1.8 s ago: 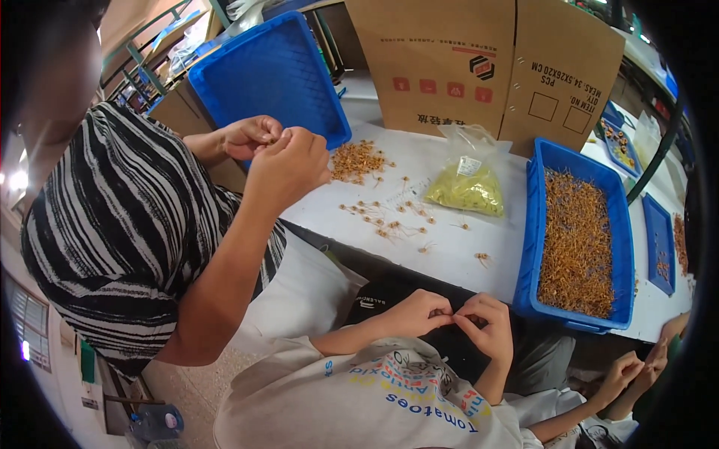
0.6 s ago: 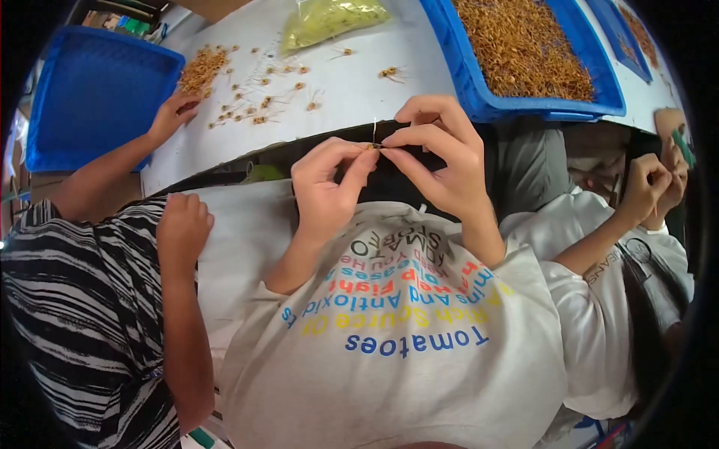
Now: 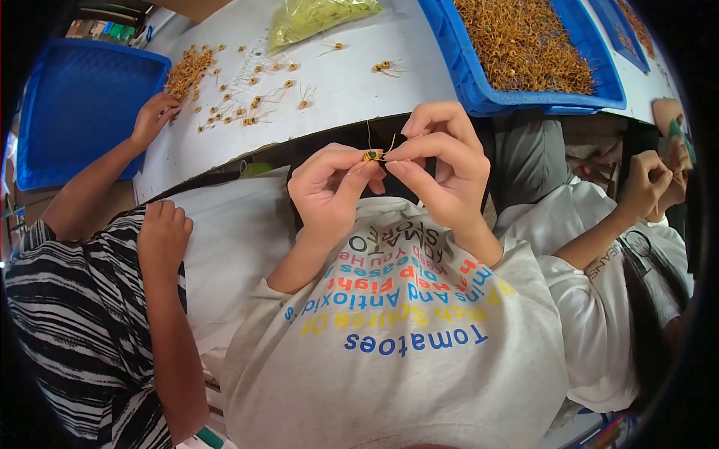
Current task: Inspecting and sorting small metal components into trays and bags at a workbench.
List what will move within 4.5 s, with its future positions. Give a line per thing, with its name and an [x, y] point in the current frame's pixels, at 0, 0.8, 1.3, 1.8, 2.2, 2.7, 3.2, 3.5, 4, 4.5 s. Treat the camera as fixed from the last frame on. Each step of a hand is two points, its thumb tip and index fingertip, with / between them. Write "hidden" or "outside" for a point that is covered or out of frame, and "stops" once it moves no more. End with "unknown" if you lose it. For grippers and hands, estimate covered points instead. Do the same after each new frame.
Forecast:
small yellow coil with wire leads: [373, 155] [368, 150] [363, 157] [359, 158] [370, 164] [362, 132] [366, 136] [367, 135] [364, 130] [364, 129]
left hand: [371, 168]/[370, 164] [366, 163]/[365, 154] [363, 170]/[361, 164] [357, 174]/[355, 167] [369, 176]/[367, 171] [359, 146]/[359, 143] [362, 149]/[364, 148] [365, 151]/[366, 147] [357, 144]/[358, 141] [359, 142]/[360, 137]
right hand: [391, 168]/[392, 163] [382, 159]/[379, 154] [378, 153]/[374, 151] [361, 144]/[363, 143] [366, 149]/[367, 147] [376, 134]/[369, 132] [373, 131]/[368, 127] [374, 123]/[371, 116] [370, 137]/[368, 130] [369, 131]/[368, 127]

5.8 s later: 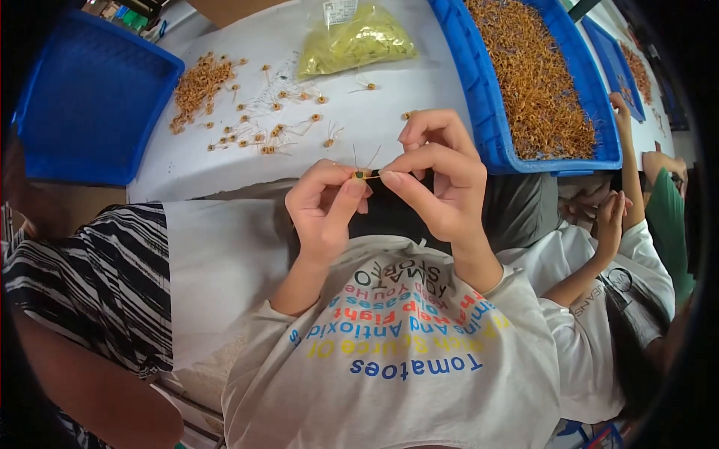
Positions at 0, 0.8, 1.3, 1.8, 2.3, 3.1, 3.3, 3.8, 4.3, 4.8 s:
small yellow coil with wire leads: [361, 175] [387, 209] [390, 221] [376, 203] [376, 199] [320, 169] [329, 173] [324, 151] hidden hidden
left hand: [358, 186]/[355, 184] [375, 213]/[376, 207] [377, 224]/[384, 222] [367, 214]/[369, 211] [373, 210]/[373, 208] [316, 181]/[314, 171] [326, 184]/[323, 173] [328, 173]/[322, 160] [323, 195]/[318, 182] [306, 209]/[303, 197]
right hand: [386, 182]/[389, 179] [393, 180]/[394, 187] [394, 196]/[394, 200] [393, 187]/[390, 187] [386, 198]/[386, 197] [371, 167]/[367, 164] [350, 175]/[349, 171] [336, 145]/[338, 144] [339, 111]/[338, 106] [235, 74]/[232, 76]

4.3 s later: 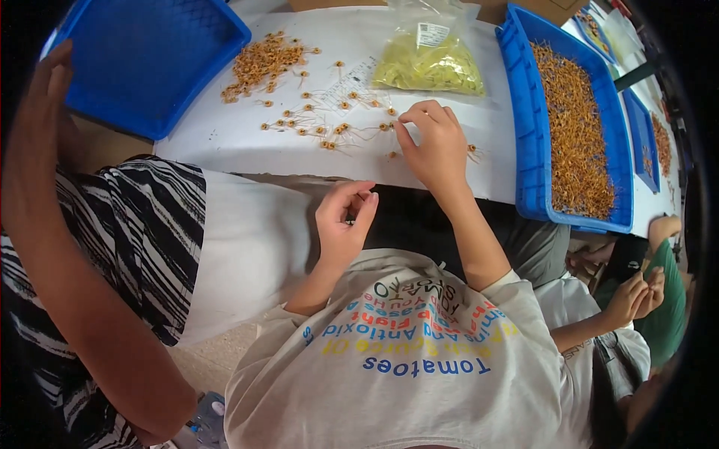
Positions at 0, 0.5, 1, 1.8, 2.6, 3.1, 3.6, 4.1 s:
small yellow coil with wire leads: hidden hidden hidden [332, 154] [396, 172] [403, 185] [399, 181] [405, 180]
left hand: [372, 201]/[370, 187] [353, 210]/[353, 199] [333, 209]/[335, 199] [324, 164]/[340, 159] [376, 171]/[385, 173] [390, 194]/[392, 193] [386, 189]/[391, 187] [392, 185]/[394, 186]
right hand: [405, 126]/[406, 122] [306, 60]/[303, 62] [307, 67]/[306, 69] [350, 167]/[341, 157] [409, 171]/[412, 168] [425, 182]/[431, 180] [430, 182]/[429, 170] [424, 192]/[425, 183]

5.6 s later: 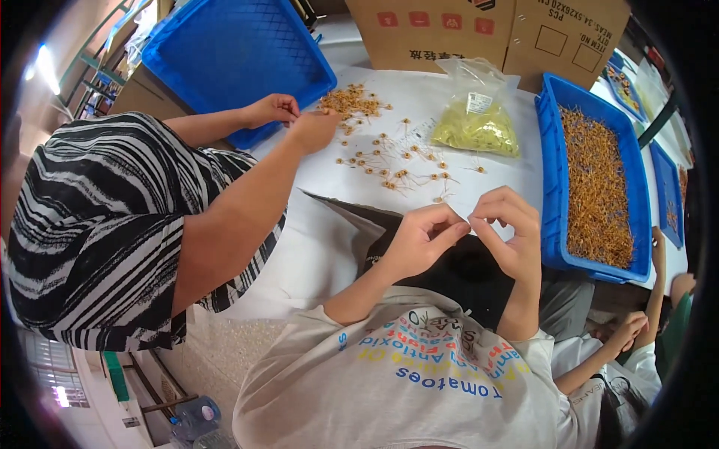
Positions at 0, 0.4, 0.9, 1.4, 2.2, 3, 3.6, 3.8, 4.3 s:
small yellow coil with wire leads: [469, 226] [468, 225] [464, 221] [468, 221] [455, 226] [463, 243] [466, 245] [464, 239] [464, 239]
left hand: [462, 231]/[458, 238] [459, 230]/[456, 236] [460, 230]/[456, 234] [458, 224]/[459, 229] [447, 232]/[451, 229] [454, 247]/[454, 246] [459, 247]/[458, 249] stops
right hand: [475, 224]/[476, 221] [476, 225]/[477, 223] [470, 224]/[470, 220] [473, 226]/[473, 219] [470, 238]/[473, 235] [480, 240]/[478, 241] [478, 239]/[478, 240] [484, 245]/[486, 245] [487, 241]/[489, 237]

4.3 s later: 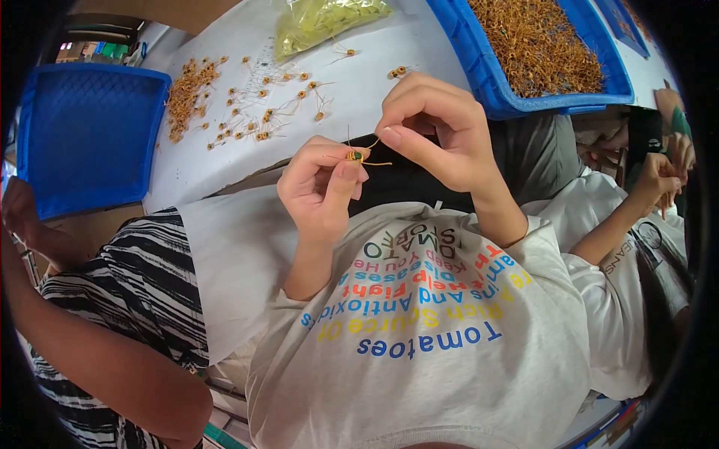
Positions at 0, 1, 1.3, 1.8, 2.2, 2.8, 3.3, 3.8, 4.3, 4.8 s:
small yellow coil with wire leads: [355, 156] [367, 153] [377, 155] [379, 163] [385, 161] [371, 154] [365, 146] [352, 114] hidden hidden
left hand: [354, 163]/[351, 159] [363, 160]/[363, 153] [368, 161]/[369, 158] [372, 171]/[370, 168] [377, 172]/[374, 170] [363, 162]/[363, 159] [363, 154]/[364, 150] [344, 145]/[347, 134] [354, 159]/[358, 148] [364, 170]/[370, 163]
right hand: [387, 142]/[386, 137] [386, 158]/[385, 157] [388, 156]/[386, 152] [403, 122]/[406, 125] [391, 146]/[392, 148] [389, 146]/[394, 145] [387, 142]/[393, 143] [374, 118]/[376, 119] [379, 90]/[368, 81] [284, 71]/[273, 63]

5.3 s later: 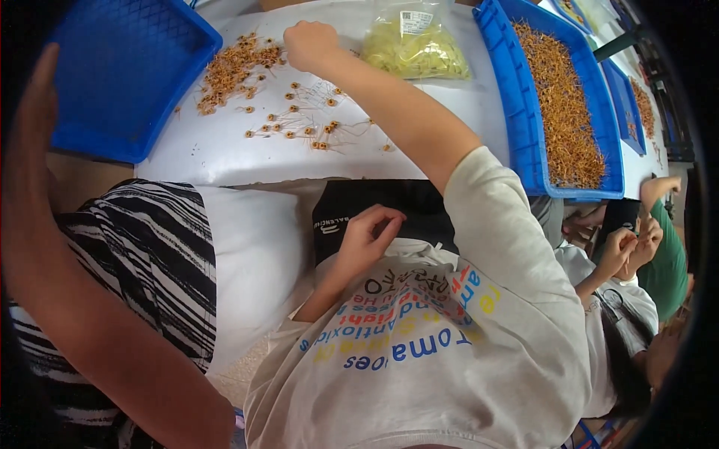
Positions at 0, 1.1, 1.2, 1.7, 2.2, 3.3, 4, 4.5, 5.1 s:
small yellow coil with wire leads: hidden [390, 172] [403, 180] [429, 184] [452, 184] [451, 190] [456, 195] stops
left hand: [398, 225]/[403, 222] [385, 192]/[401, 189] [391, 189]/[409, 189] [427, 185]/[437, 193] [450, 185]/[461, 188] [444, 193]/[452, 190] [448, 198]/[457, 198] stops
right hand: [299, 49]/[299, 48] [406, 187]/[405, 178] [417, 194]/[415, 186] [450, 197]/[452, 191] [478, 189]/[478, 189] [480, 197]/[483, 190] [477, 200]/[479, 195] [475, 196]/[473, 191] [476, 200]/[478, 197]

